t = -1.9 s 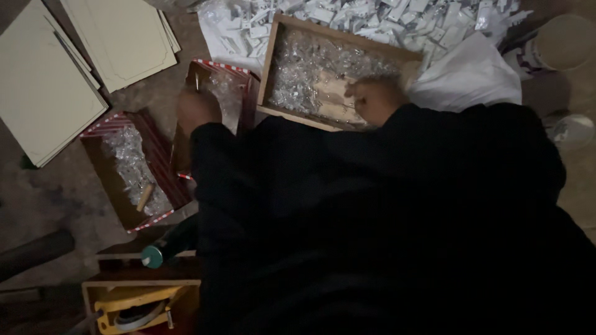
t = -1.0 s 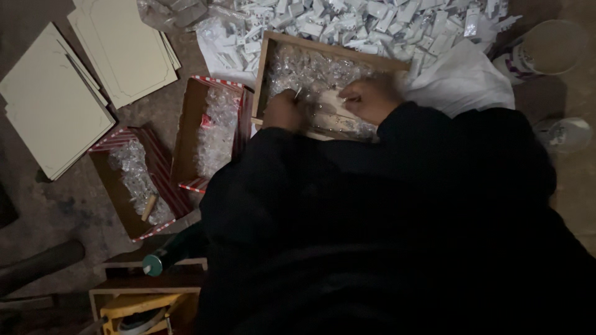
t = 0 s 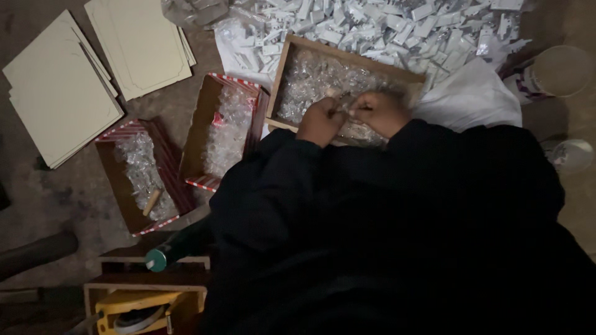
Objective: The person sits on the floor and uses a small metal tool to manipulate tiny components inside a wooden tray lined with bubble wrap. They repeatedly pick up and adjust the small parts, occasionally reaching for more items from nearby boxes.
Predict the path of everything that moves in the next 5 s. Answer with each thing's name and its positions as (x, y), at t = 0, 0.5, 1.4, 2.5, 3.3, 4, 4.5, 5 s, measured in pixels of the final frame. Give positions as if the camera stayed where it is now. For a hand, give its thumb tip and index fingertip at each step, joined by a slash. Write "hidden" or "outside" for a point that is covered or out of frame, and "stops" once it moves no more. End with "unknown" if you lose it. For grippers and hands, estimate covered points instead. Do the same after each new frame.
small metal tool: (339, 104) (339, 106) (348, 104) hidden (343, 106) (344, 105) (360, 113) (339, 102)
left hand: (342, 115)/(339, 110) (346, 116)/(343, 115) (344, 116)/(348, 100) (345, 123)/(347, 116) (343, 114)/(337, 114) (344, 119)/(339, 117) (357, 126)/(358, 121) (344, 116)/(338, 116)
right hand: (353, 114)/(353, 113) (353, 114)/(351, 110) (366, 100)/(361, 100) (358, 110)/(358, 108) (350, 110)/(352, 114) (351, 122)/(349, 116) (364, 116)/(366, 115) (354, 108)/(351, 104)

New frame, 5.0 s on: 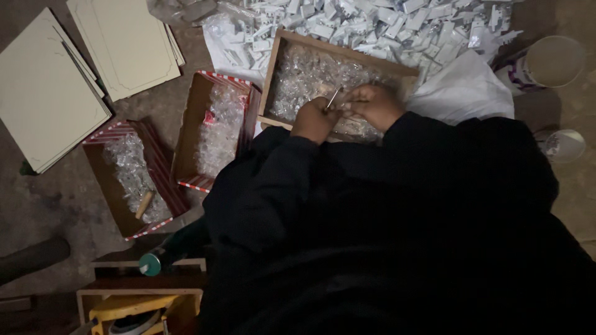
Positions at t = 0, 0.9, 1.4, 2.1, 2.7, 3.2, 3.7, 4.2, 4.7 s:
small metal tool: (332, 99) (337, 103) (333, 99) (341, 102) (327, 90) (207, 90) (259, 88) (311, 86) (330, 96)
left hand: (338, 113)/(332, 114) (339, 116)/(339, 111) (338, 113)/(334, 113) (344, 117)/(338, 115) (325, 104)/(326, 104) (214, 106)/(206, 95) (284, 95)/(281, 96) (311, 97)/(307, 91) (331, 111)/(327, 102)
right hand: (348, 105)/(345, 101) (344, 111)/(341, 110) (345, 109)/(343, 110) (347, 111)/(344, 112) (353, 97)/(350, 99) (353, 109)/(350, 106) (348, 124)/(343, 117) (345, 117)/(342, 107) (343, 110)/(341, 109)

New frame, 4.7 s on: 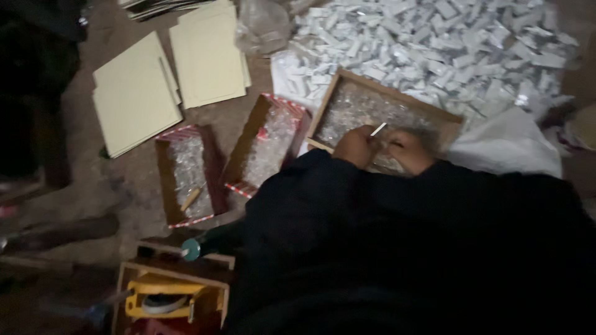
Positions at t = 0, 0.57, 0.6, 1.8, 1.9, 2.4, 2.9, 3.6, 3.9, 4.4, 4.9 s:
small metal tool: (378, 130) (389, 127) (390, 126) (387, 133) (387, 129) (383, 129) (388, 128) (394, 135) (391, 135) (387, 135) (382, 136)
left hand: (377, 143)/(374, 135) (393, 134)/(390, 134) (393, 133)/(390, 136) (389, 144)/(390, 130) (388, 144)/(386, 134) (388, 140)/(386, 132) (385, 140)/(380, 136) (386, 143)/(388, 138) (387, 147)/(387, 144) (386, 139)/(380, 137) (379, 146)/(376, 144)
right hand: (387, 146)/(385, 144) (403, 144)/(402, 142) (402, 145)/(402, 142) (393, 143)/(393, 133) (393, 142)/(392, 134) (391, 147)/(393, 144) (391, 141)/(387, 140) (406, 125)/(404, 127) (395, 140)/(397, 135) (393, 137)/(393, 141) (382, 154)/(386, 150)

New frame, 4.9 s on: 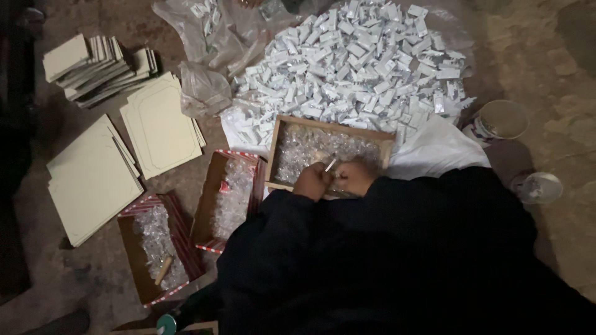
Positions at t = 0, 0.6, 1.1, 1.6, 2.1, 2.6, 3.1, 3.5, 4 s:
small metal tool: (331, 165) (324, 155) (320, 155) (329, 156) (328, 157) (326, 157) stops
left hand: (330, 175)/(328, 173) (329, 165)/(329, 170) (323, 165)/(318, 163) (333, 169)/(329, 155) (270, 153)/(264, 153) (277, 156)/(269, 160) (329, 173)/(327, 166) stops
right hand: (335, 181)/(338, 176) (335, 166)/(341, 170) (339, 171)/(342, 173) (343, 165)/(342, 165) (350, 160)/(350, 156) (363, 152)/(355, 148) (342, 157)/(344, 157) (340, 167)/(334, 159) (341, 164)/(336, 147)

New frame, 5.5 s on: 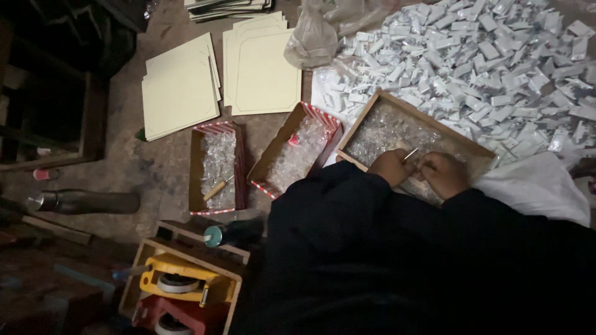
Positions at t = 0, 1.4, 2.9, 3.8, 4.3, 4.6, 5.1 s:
small metal tool: (411, 154) (410, 153) (415, 153) (420, 153) (424, 157) (427, 160) hidden
left hand: (414, 166)/(407, 163) (414, 164)/(406, 163) (412, 165)/(410, 162) (415, 165)/(411, 160) (416, 166)/(415, 158) (418, 167)/(419, 163) (419, 169)/(415, 167)
right hand: (422, 167)/(420, 168) (419, 160)/(421, 163) (417, 169)/(416, 167) (419, 168)/(418, 168) (434, 154)/(431, 158) (436, 153)/(433, 155) (424, 162)/(421, 164)

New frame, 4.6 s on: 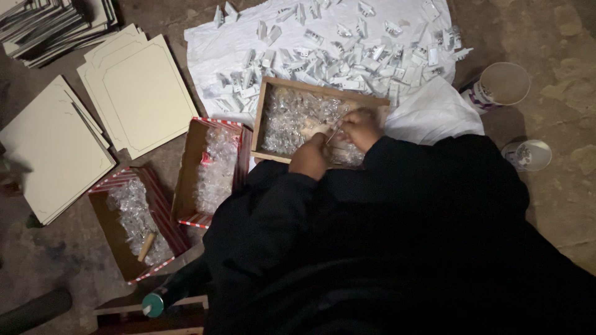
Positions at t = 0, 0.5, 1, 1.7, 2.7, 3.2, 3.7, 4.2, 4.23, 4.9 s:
small metal tool: (331, 137) hidden hidden (317, 130) (304, 130) (321, 131) (328, 133) (302, 122) (294, 116) hidden
left hand: (325, 147)/(326, 142) (327, 147)/(324, 146) (324, 140)/(316, 140) (319, 142)/(319, 140) (309, 138)/(303, 137) (329, 141)/(325, 141) (326, 146)/(327, 136) (303, 134)/(300, 134) (292, 131)/(290, 131) (242, 131)/(231, 137)
right hand: (339, 124)/(338, 127) (331, 138)/(329, 141) (329, 136)/(331, 138) (330, 147)/(329, 144) (333, 146)/(338, 146) (332, 143)/(334, 142) (329, 140)/(328, 144) (336, 136)/(331, 130) (337, 136)/(332, 130) (354, 158)/(356, 152)

